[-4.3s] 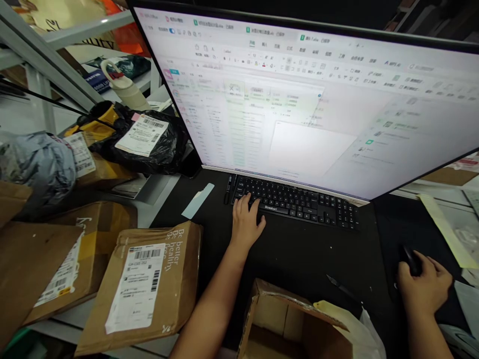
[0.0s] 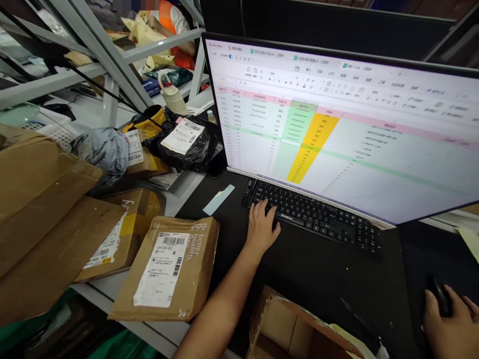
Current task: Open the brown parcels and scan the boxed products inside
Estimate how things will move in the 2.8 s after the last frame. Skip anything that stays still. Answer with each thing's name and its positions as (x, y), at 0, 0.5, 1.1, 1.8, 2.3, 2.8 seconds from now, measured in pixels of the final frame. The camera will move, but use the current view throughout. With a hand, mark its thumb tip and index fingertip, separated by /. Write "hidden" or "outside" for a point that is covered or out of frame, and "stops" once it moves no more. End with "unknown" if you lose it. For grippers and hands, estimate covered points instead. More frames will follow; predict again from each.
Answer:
left hand: (276, 222)/(276, 207) (276, 221)/(277, 207) (287, 229)/(284, 206) (285, 225)/(286, 210) stops

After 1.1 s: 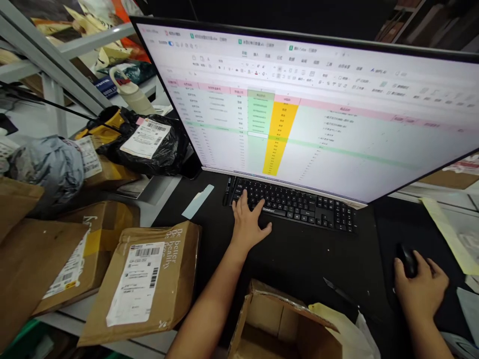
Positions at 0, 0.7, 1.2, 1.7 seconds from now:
right hand: (397, 258)/(416, 252) (401, 262)/(417, 255) (395, 262)/(405, 251) (393, 262)/(402, 250)

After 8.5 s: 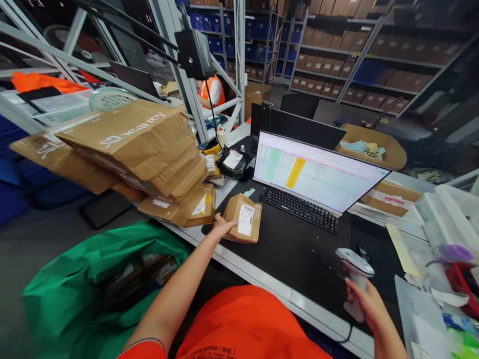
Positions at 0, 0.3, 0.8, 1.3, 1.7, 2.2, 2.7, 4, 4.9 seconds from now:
small brown parcel with white label: (242, 218) (259, 233) (271, 248) (283, 254) (279, 247) (281, 246) (283, 239) (271, 245) (276, 244)
grey handheld barcode scanner: (355, 271) (312, 254) (363, 273) (394, 299) (400, 298) (400, 298) (400, 298) hidden hidden
slim black utility knife: (326, 264) (326, 264) (326, 264) (326, 264) (326, 264) (326, 264) (327, 262) (271, 237) (322, 257)
left hand: (237, 223)/(222, 215) (252, 244)/(234, 223) (260, 267)/(259, 234) (270, 244)/(289, 238) (266, 251)/(279, 242) (271, 250)/(279, 240) (277, 249)/(278, 240) (272, 256)/(270, 249) (273, 256)/(274, 250)
right hand: (344, 279)/(346, 278) (306, 265)/(307, 269) (353, 280)/(357, 281) (375, 285)/(396, 275) (359, 253)/(367, 248) (361, 253)/(366, 248) (339, 267)/(338, 260) (272, 248)/(268, 231) (333, 266)/(327, 260)

